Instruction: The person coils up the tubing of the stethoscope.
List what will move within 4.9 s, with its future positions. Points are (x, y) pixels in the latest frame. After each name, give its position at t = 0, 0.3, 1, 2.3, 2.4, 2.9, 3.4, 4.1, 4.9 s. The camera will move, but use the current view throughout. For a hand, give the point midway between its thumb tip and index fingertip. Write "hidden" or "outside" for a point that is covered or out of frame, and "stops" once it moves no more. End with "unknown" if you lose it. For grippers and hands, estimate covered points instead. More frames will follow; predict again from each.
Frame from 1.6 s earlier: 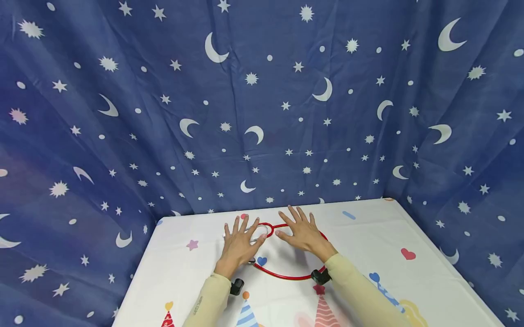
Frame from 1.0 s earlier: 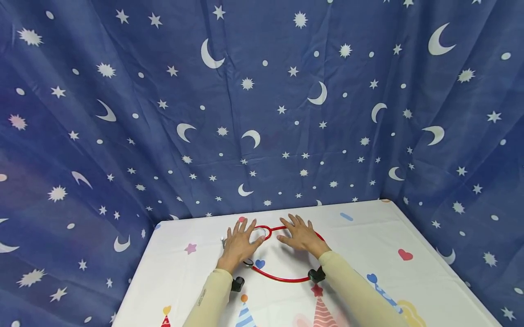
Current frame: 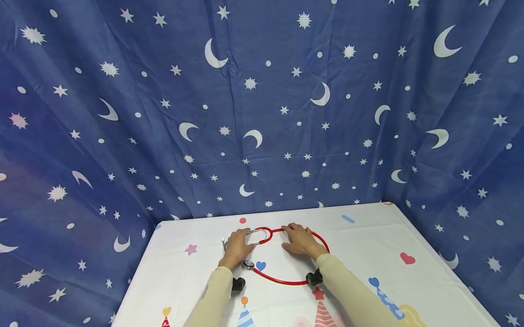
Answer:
red stethoscope: (271, 233) (272, 233) (274, 231) (282, 229) (282, 229) (283, 231) (283, 233) (288, 242) (297, 252)
left hand: (252, 236) (250, 238) (252, 241) (258, 240) (258, 240) (258, 243) (259, 244) (262, 249) (274, 258)
right hand: (281, 236) (283, 235) (285, 228) (292, 226) (293, 227) (301, 229) (308, 223) (303, 219) (283, 226)

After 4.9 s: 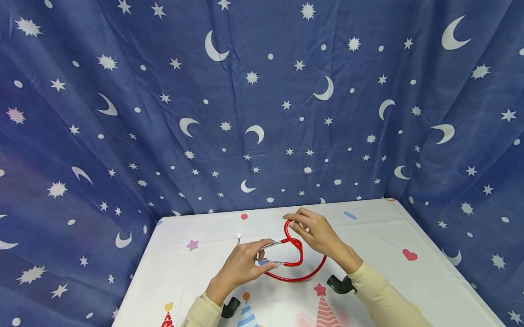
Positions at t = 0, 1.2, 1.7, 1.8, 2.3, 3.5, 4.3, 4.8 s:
red stethoscope: (299, 249) (298, 245) (287, 232) (283, 229) (269, 226) (264, 228) (272, 235) (286, 241)
left hand: (276, 255) (278, 252) (272, 242) (267, 238) (256, 232) (251, 236) (259, 242) (269, 248)
right hand: (285, 223) (283, 235) (286, 245) (285, 245) (287, 253) (285, 259) (295, 241) (293, 232)

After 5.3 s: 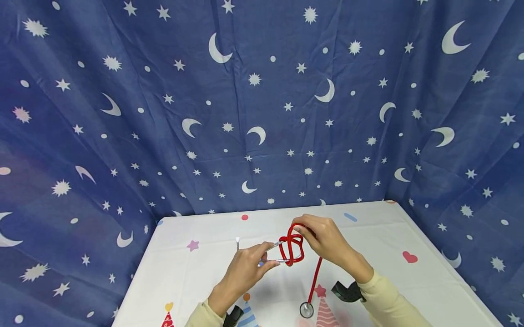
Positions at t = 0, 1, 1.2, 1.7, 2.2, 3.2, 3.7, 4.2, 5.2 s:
red stethoscope: (292, 249) (296, 248) (295, 247) (292, 243) (291, 244) (278, 235) (277, 236) (277, 235) (272, 235)
left hand: (276, 255) (281, 257) (280, 256) (278, 252) (277, 252) (265, 245) stops
right hand: (292, 229) (289, 234) (290, 236) (294, 245) (294, 249) (287, 256) (288, 257) (291, 261) (289, 268)

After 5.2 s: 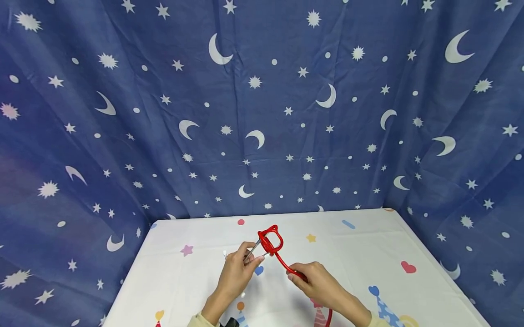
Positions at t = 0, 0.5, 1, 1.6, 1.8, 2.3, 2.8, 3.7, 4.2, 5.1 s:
red stethoscope: (269, 243) (271, 244) (273, 247) (272, 247) (270, 245) (272, 245) (279, 254) (289, 268) (293, 277) (282, 261)
left hand: (261, 252) (263, 254) (264, 257) (263, 256) (262, 254) (264, 255) (269, 262) (276, 276) (280, 281) (270, 271)
right hand: (286, 277) (285, 280) (289, 271) (288, 270) (286, 272) (286, 274) (287, 267) (287, 258) (288, 262) (287, 252)

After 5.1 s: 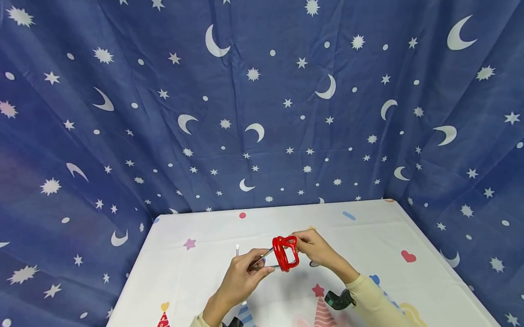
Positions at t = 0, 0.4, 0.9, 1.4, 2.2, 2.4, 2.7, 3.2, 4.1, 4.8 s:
red stethoscope: (283, 253) (276, 243) (264, 232) (261, 230) (265, 234) (265, 235) (268, 237) (271, 239) (278, 243) (278, 244)
left hand: (272, 263) (266, 254) (257, 246) (253, 243) (256, 245) (257, 246) (259, 248) (262, 250) (266, 253) (266, 254)
right hand: (288, 245) (289, 248) (281, 252) (278, 257) (280, 264) (280, 263) (282, 265) (288, 264) stops

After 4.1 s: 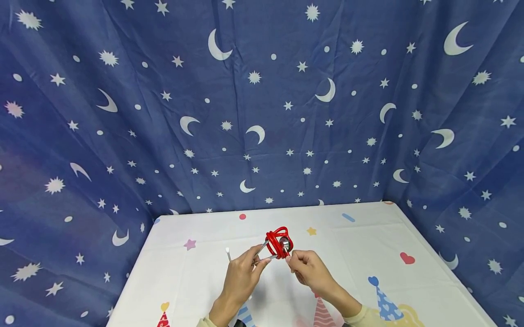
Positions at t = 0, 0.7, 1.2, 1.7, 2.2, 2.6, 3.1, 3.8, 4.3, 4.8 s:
right hand: (288, 266) (288, 264) (289, 258) (290, 259) (289, 249) (287, 249) (286, 244) (284, 236) (285, 238) (286, 242)

